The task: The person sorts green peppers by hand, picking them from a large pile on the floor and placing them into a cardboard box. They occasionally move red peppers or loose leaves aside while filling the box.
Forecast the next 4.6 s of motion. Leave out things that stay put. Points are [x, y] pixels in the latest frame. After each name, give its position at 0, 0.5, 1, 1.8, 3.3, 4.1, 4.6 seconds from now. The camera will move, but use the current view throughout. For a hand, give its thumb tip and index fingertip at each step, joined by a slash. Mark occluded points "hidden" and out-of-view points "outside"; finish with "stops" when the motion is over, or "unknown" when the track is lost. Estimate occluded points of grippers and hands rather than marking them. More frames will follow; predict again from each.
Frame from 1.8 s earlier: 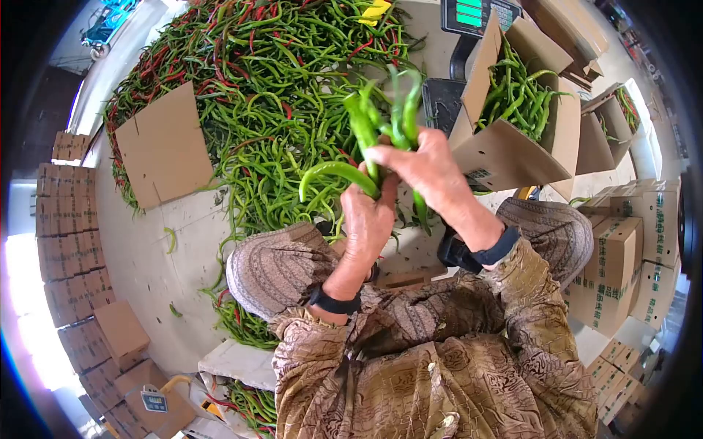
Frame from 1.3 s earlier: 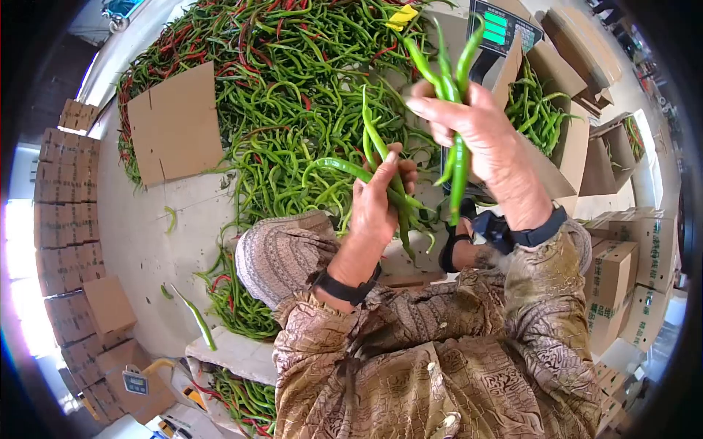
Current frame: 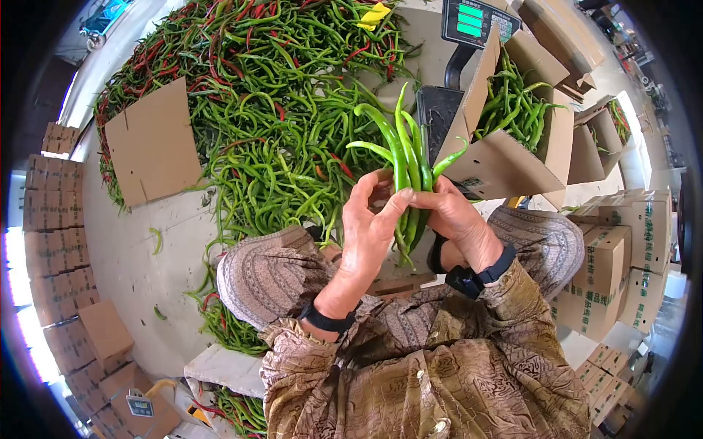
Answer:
bunch of green peppers: [409, 181] [437, 184] [452, 178] [617, 130] [529, 93] hidden hidden
left hand: [406, 190]/[393, 174] [185, 287]/[183, 232] [369, 266]/[363, 236] [404, 260]/[406, 244] [283, 198]/[286, 192] [323, 182]/[321, 171] [326, 122]/[332, 96]
right hand: [409, 193]/[392, 177] [433, 182]/[418, 163] [458, 188]/[432, 166] [617, 100]/[596, 84] [470, 182]/[453, 183] [390, 178]/[386, 180] [374, 166]/[373, 167]

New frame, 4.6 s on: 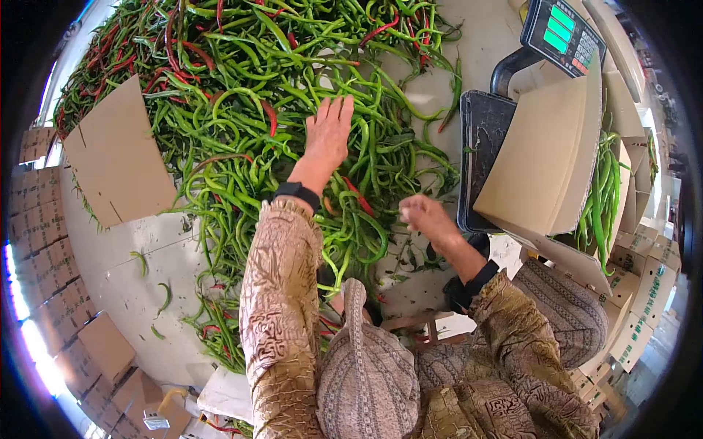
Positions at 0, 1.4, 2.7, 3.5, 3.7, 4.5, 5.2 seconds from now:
bunch of green peppers: [343, 115] [369, 138] [286, 284] outside outside [413, 361] [395, 367]
small bunch of green peppers: hidden hidden hidden [601, 319] [573, 337] [482, 333] [476, 360]
left hand: [337, 135]/[348, 98] [391, 172]/[357, 138] [237, 276]/[258, 153] outside outside [435, 353]/[430, 323] [399, 361]/[410, 328]
right hand: [405, 209]/[401, 205] [386, 200]/[389, 183] [449, 292]/[448, 240] [630, 301]/[606, 298] [605, 300]/[590, 301] [467, 354]/[459, 331] [468, 384]/[455, 363]

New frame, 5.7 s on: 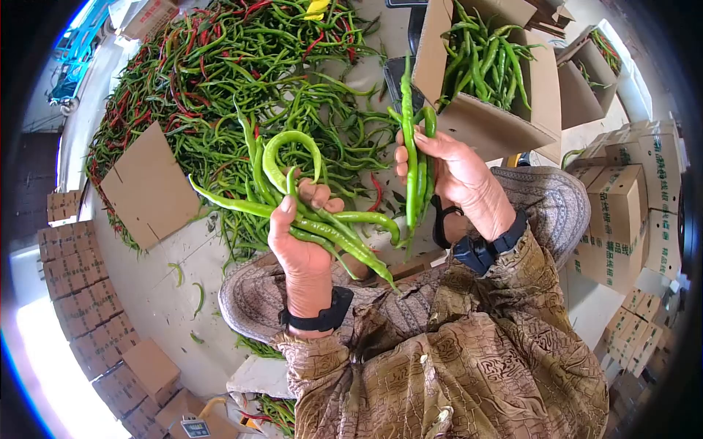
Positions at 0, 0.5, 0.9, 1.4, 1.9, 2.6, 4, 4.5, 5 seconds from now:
bunch of green peppers: [302, 214] [309, 216] [305, 211] [296, 215] [310, 209] [308, 216] [321, 201] [329, 207] [340, 204]
small bunch of green peppers: [415, 154] [418, 156] [415, 116] [366, 113] [385, 126] [504, 80] [474, 44] hidden hidden
left hand: [285, 205]/[291, 170] [292, 208]/[299, 168] [297, 187]/[297, 179] [304, 203]/[304, 176] [342, 202]/[332, 187] [324, 203]/[317, 184] [330, 186]/[334, 172] [330, 188]/[332, 171] [366, 200]/[362, 186]
right hand: [422, 133]/[401, 136] [425, 119]/[407, 123] [406, 90]/[390, 91] [306, 127]/[314, 130] [371, 117]/[356, 116] [527, 62]/[491, 52] [383, 225]/[378, 222] [376, 207]/[364, 211] [407, 186]/[395, 183]

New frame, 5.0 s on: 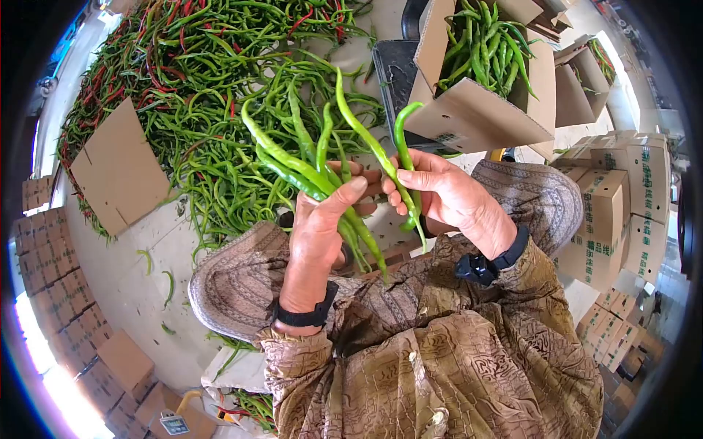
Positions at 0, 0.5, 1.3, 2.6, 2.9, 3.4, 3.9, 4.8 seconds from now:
bunch of green peppers: [327, 187] [356, 163] [359, 163] [328, 163] [329, 179] [348, 182] [377, 157] [494, 39]
left hand: [357, 183]/[351, 168] [388, 199]/[377, 171] [327, 173]/[346, 158] [365, 184]/[348, 158] [342, 192]/[343, 169] [362, 189]/[363, 169] [367, 203]/[361, 165] [401, 181]/[400, 169]
right hand: [404, 170]/[390, 166] [360, 191]/[358, 168] [383, 128]/[380, 135] [360, 216]/[341, 169] [407, 198]/[390, 176] [362, 239]/[353, 178] [393, 215]/[388, 159] [581, 79]/[562, 71]

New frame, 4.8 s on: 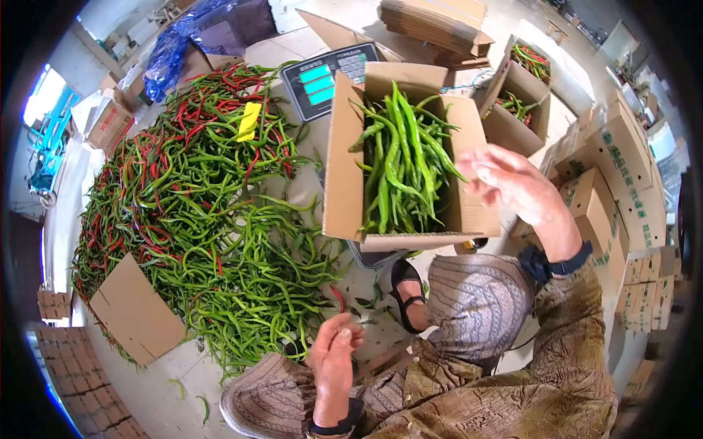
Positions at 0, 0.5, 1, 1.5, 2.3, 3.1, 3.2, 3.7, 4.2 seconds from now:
small heap of green and red peppers: outside outside outside outside outside outside outside [229, 426] [222, 419]
left hand: [345, 331]/[346, 317] [362, 317]/[366, 306] [360, 322]/[364, 310] [351, 332]/[354, 319] [188, 376]/[187, 363] [273, 384]/[268, 381] [288, 390]/[283, 386] [280, 408]/[268, 398] [280, 379]/[269, 383]
right hand: [482, 166]/[467, 157] [475, 162]/[464, 162] [476, 166]/[465, 166] [480, 161]/[483, 144] [512, 154]/[510, 137] [323, 339]/[324, 335] [325, 338]/[327, 335] [316, 351]/[322, 345] [311, 349]/[319, 346]

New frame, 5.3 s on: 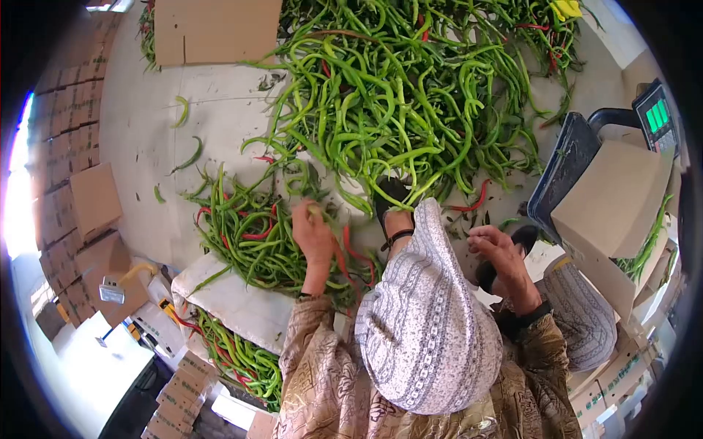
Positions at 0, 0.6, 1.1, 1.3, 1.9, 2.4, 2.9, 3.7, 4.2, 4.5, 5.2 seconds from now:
long red pepper: [338, 252] [379, 197] [379, 197] [379, 197] [379, 197] hidden hidden hidden hidden hidden hidden
bunch of green peppers: [346, 93] [356, 70] [378, 90] [381, 93] [389, 51] [509, 57] hidden [582, 298] [578, 290] [555, 270] [571, 284]
leafy pepper stem: hidden hidden hidden hidden hidden hidden [614, 306] [599, 260] [618, 308] [630, 305] [604, 301]
left hand: [315, 208]/[313, 202] [376, 81]/[318, 70] [393, 128]/[357, 96] [401, 116]/[375, 97] [390, 101]/[370, 67] [491, 98]/[463, 44] unknown
right hand: [479, 239]/[473, 236] [477, 235]/[470, 229] [470, 234]/[464, 232] [470, 234]/[465, 231] [471, 239]/[465, 233] [485, 245]/[478, 234] [587, 276]/[584, 237] [609, 252]/[598, 244] [635, 288]/[629, 291] [636, 305]/[626, 307] [594, 295]/[587, 285]

